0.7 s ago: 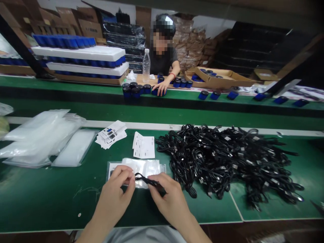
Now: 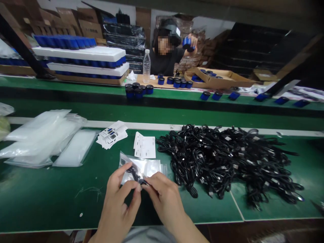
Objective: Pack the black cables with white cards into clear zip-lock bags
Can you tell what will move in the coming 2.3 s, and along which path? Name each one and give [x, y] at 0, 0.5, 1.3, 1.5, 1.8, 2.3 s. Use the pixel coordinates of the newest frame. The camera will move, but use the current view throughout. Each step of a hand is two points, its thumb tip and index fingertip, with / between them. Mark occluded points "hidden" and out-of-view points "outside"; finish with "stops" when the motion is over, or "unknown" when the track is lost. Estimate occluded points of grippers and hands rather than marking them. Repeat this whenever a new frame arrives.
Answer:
coiled black cable: [139, 177] [135, 193] [145, 199] [145, 199] [146, 200] [145, 204]
clear zip-lock bag with white card: [131, 169] [138, 195] [146, 199] stops
left hand: [135, 187]/[139, 188] [146, 199]/[142, 175] [135, 179]/[137, 184] [136, 181]/[136, 189] [138, 179]/[138, 187] [141, 181]/[143, 185]
right hand: [146, 183]/[141, 185] [145, 195]/[153, 198] [158, 178]/[156, 186] [158, 178]/[158, 188] [154, 178]/[155, 187] [146, 185]/[146, 190]

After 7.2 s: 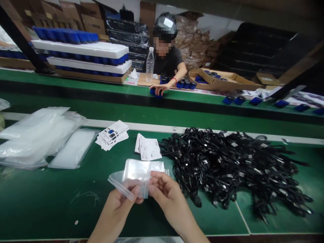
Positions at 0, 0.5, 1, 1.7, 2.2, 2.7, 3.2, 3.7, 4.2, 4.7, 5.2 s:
clear zip-lock bag: [129, 185] [136, 188] [136, 193] [127, 184] [127, 188] [136, 197] [137, 198] [128, 188] [125, 186] [127, 189] [122, 174]
left hand: [140, 186]/[142, 186] [123, 197]/[119, 180] [140, 194]/[144, 197] [141, 190]/[142, 196] [143, 191]/[141, 194] [142, 194]/[145, 189] [141, 195]/[144, 202] [141, 196]/[141, 207] [139, 193]/[136, 206] [131, 196]/[127, 210] [124, 180]/[121, 196]
right hand: [149, 185]/[149, 177] [146, 192]/[150, 196] [142, 197]/[140, 201] [144, 200]/[136, 197] [148, 196]/[142, 202] [146, 196]/[142, 204] [147, 201]/[143, 208] [147, 198]/[139, 196] [146, 196]/[142, 205] [147, 185]/[148, 197] [150, 157]/[147, 159]

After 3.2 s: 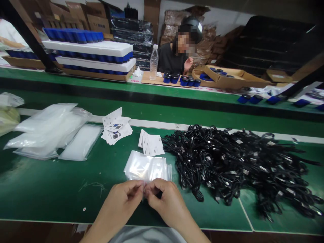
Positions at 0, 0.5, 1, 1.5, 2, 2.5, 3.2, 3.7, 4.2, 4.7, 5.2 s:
clear zip-lock bag: [140, 189] [132, 180] [128, 178] [130, 180] [126, 166] [122, 156] [122, 155] [125, 157] [137, 165] [131, 178] [134, 173]
white printed card: hidden hidden hidden [152, 145] [146, 143] [136, 179] [139, 179] [144, 184] [140, 169] [130, 178] [133, 172]
left hand: [144, 187]/[146, 194] [144, 188]/[143, 198] [142, 185]/[139, 196] [134, 187]/[131, 199] [128, 172]/[125, 186] [121, 166]/[123, 174] [120, 167]/[122, 173] [132, 174]/[132, 183] [143, 186]/[144, 190] [144, 194]/[146, 200] [146, 178]/[144, 189]
right hand: [149, 193]/[145, 199] [150, 189]/[142, 188] [149, 188]/[145, 196] [149, 178]/[150, 189] [153, 151]/[150, 154] [148, 187]/[146, 192] [140, 181]/[143, 190] [150, 188]/[147, 196] [152, 183]/[156, 175] [146, 184]/[142, 186] [174, 148]/[171, 149]

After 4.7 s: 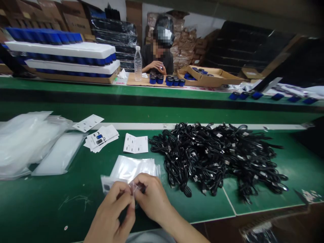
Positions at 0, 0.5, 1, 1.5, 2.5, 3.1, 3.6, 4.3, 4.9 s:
clear zip-lock bag: [116, 186] [120, 180] [119, 180] [120, 182] [125, 185] [133, 196] [133, 202] [137, 197] [138, 202]
white printed card: [114, 186] [118, 180] [116, 179] [118, 181] [124, 185] [131, 197] [132, 207] [137, 200] [137, 210]
coiled black cable: hidden [160, 142] [142, 193] [141, 188] [131, 185] [132, 196] [134, 200] [136, 198] [137, 206]
left hand: [130, 200]/[132, 207] [133, 183]/[131, 195] [131, 184]/[132, 192] [128, 198]/[130, 203] [129, 198]/[133, 204] [139, 205]/[137, 187] [133, 181]/[134, 182] [127, 184]/[127, 192] [133, 190]/[137, 195]
right hand: [134, 189]/[129, 192] [160, 148]/[157, 150] [141, 188]/[135, 200] [139, 197]/[130, 197] [141, 196]/[133, 199] [144, 197]/[139, 199] [143, 186]/[146, 193] [147, 181]/[148, 188] [141, 187]/[132, 195]

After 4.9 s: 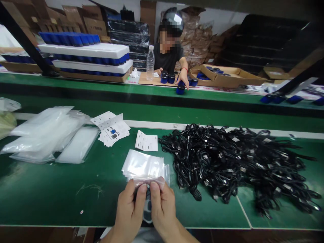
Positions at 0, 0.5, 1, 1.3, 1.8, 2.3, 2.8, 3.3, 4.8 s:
white printed card: [147, 205] [150, 194] [150, 197] [145, 203] hidden hidden hidden hidden hidden
coiled black cable: [147, 201] [150, 193] [150, 196] [145, 202] hidden hidden hidden hidden hidden
small stack of clear zip-lock bags: [145, 166] [145, 166] [145, 166] [145, 166] [145, 166] [145, 166] [144, 167] [138, 171] [141, 172]
right hand: [151, 184]/[143, 190] [158, 178]/[157, 188] [153, 184]/[152, 194] [148, 190]/[141, 192] [139, 205]/[133, 198] [149, 197]/[140, 199] [154, 184]/[149, 175] [153, 181]/[150, 171] [150, 178]/[144, 169]

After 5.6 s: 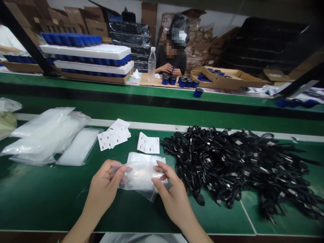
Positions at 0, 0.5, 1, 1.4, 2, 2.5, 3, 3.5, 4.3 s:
clear zip-lock bag: hidden hidden hidden [140, 179] [143, 177] [141, 182] [142, 193] [143, 188] [117, 162]
clear zip-lock bag: [147, 192] [145, 193] [139, 214] [139, 214] [139, 214] [139, 214] [139, 214] [139, 214] [134, 213]
left hand: [125, 165]/[122, 169] [122, 167]/[128, 170] [120, 168]/[127, 164] [122, 172]/[122, 162] [138, 183]/[136, 171] [145, 190]/[147, 185] [146, 187]/[149, 193] [142, 189]/[143, 198] [108, 176]/[106, 181]
right hand: [156, 177]/[156, 164] [152, 180]/[153, 185] [159, 175]/[158, 165] [153, 179]/[151, 171] [155, 179]/[153, 185] [146, 189]/[150, 197] [146, 192]/[147, 197] [151, 185]/[147, 194] [142, 203]/[147, 202]

